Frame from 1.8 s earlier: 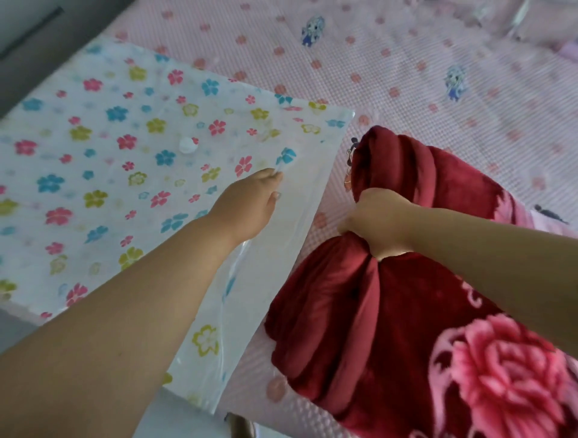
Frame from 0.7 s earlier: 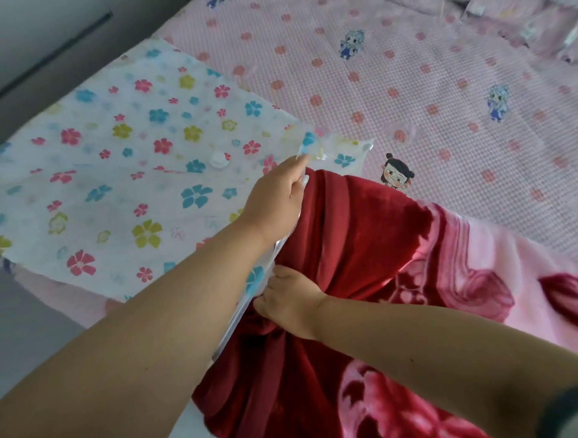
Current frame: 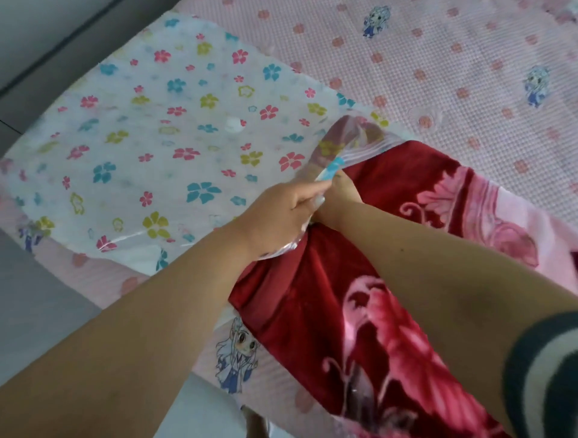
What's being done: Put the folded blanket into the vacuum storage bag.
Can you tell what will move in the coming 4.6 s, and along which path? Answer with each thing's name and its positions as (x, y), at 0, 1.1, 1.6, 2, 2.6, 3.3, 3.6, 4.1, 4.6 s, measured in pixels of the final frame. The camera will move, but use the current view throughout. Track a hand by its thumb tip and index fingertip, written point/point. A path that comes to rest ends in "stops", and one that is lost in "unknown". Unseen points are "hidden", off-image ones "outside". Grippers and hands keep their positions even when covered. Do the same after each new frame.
red and pink floral blanket: (443, 289) (444, 308) (439, 319) (444, 334) (395, 318) (389, 269) (373, 258) (373, 246) (367, 244)
flower-print vacuum storage bag: (185, 149) (176, 176) (165, 209) (145, 234) (97, 265) (171, 187) (186, 169) (211, 156) (235, 133)
left hand: (321, 197)/(331, 179) (212, 297)/(204, 305) (240, 332)/(231, 344) (240, 341)/(233, 356) (229, 353)/(218, 374) (324, 160)/(316, 137) (326, 112)/(324, 111) (343, 122)/(331, 122) (398, 112)/(383, 109)
right hand: (309, 209)/(306, 177) (250, 336)/(284, 287) (284, 350)/(312, 299) (281, 330)/(288, 307) (224, 323)/(211, 323) (345, 150)/(374, 132) (335, 166)/(359, 165) (337, 170)/(350, 162) (342, 155)/(347, 143)

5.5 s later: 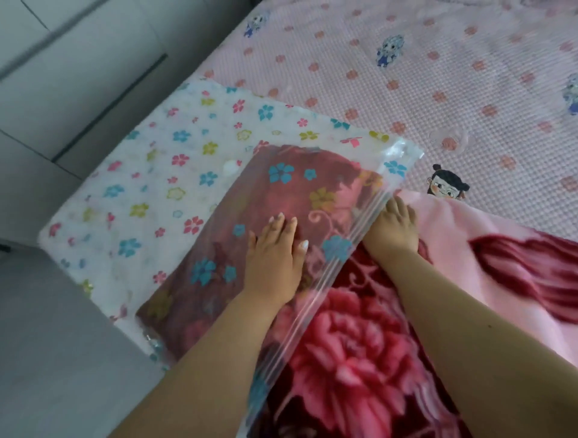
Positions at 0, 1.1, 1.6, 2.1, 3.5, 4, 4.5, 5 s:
red and pink floral blanket: (397, 325) (399, 345) (365, 326) (333, 308) (353, 258) (339, 245) (330, 250) (329, 262)
flower-print vacuum storage bag: (221, 217) (177, 301) (157, 301) (147, 279) (237, 180) (242, 173) (247, 178) (234, 187)
left hand: (302, 239)/(292, 215) (241, 421)/outside (251, 432)/outside (193, 382)/(200, 407) (363, 143)/(361, 147) (393, 135)/(387, 137) (402, 131)/(397, 136) (374, 151)/(375, 131)
right hand: (358, 213)/(375, 190) (315, 419)/(313, 383) unknown

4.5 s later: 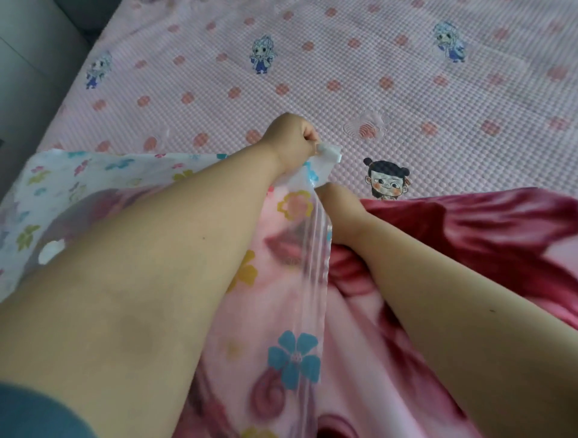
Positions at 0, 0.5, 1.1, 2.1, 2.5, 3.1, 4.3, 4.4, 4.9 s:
red and pink floral blanket: (303, 334) (309, 356) (324, 418) (300, 423) (284, 434) outside (254, 334) (251, 330) (271, 324)
flower-print vacuum storage bag: (144, 289) (126, 319) outside outside outside outside (118, 308) (123, 298) (150, 287)
left hand: (317, 143)/(314, 150) (297, 182)/(286, 156) outside outside outside outside (294, 181)/(287, 157) (300, 172)/(292, 151) (304, 176)/(294, 179)
right hand: (306, 211)/(314, 219) (338, 254)/(351, 209) outside outside unknown

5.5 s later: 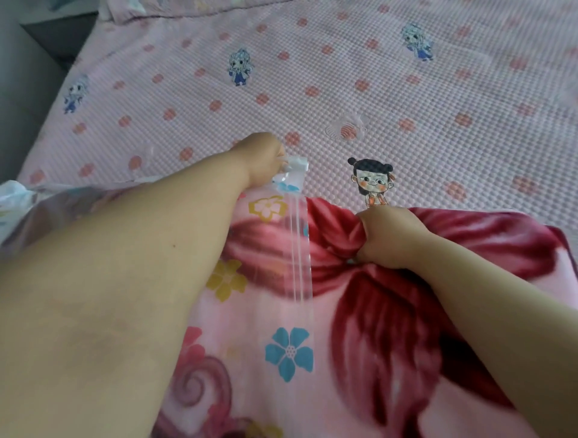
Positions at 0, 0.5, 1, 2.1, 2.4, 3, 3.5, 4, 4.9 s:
red and pink floral blanket: (253, 334) (217, 332) (189, 341) (258, 429) (255, 415) outside outside (186, 416) (217, 315)
flower-print vacuum storage bag: (126, 312) (107, 314) (101, 341) outside outside outside outside outside (114, 312)
left hand: (283, 163)/(269, 169) (276, 145)/(256, 153) (311, 190)/(280, 170) outside outside outside outside outside (284, 176)/(279, 156)
right hand: (344, 258)/(354, 238) (282, 219)/(299, 198) (296, 274)/(296, 224) outside outside unknown

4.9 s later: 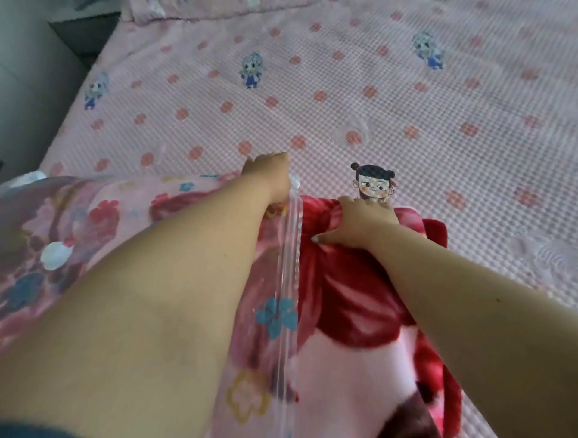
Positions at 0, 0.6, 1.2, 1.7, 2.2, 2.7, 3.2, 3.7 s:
red and pink floral blanket: (217, 307) (211, 304) (189, 300) (189, 308) (157, 351) (155, 401) outside (181, 426)
flower-print vacuum storage bag: (122, 298) (128, 288) (113, 288) (128, 295) (98, 353) (81, 435) (101, 434) outside
left hand: (288, 179)/(284, 159) (278, 170)/(272, 177) (284, 151)/(280, 157) (307, 153)/(301, 161) (289, 228)/(275, 197) outside outside outside
right hand: (313, 239)/(344, 204) (320, 252)/(334, 235) (329, 226)/(374, 209) (314, 227)/(336, 199) (320, 267)/(317, 237) outside/(269, 390) outside outside

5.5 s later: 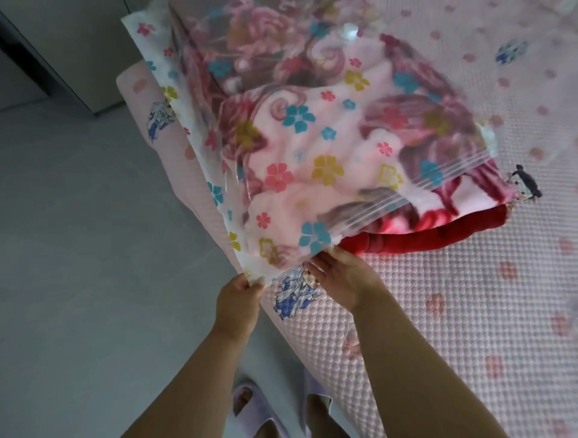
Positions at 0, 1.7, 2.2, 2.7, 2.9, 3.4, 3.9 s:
red and pink floral blanket: (330, 131) (400, 118) (388, 104) (375, 90) stops
flower-print vacuum storage bag: (312, 122) (389, 95) (384, 91) (379, 88) (378, 92) stops
left hand: (264, 278)/(262, 293) (515, 143)/(519, 124) unknown
right hand: (317, 242)/(311, 240) (461, 177)/(473, 169) unknown

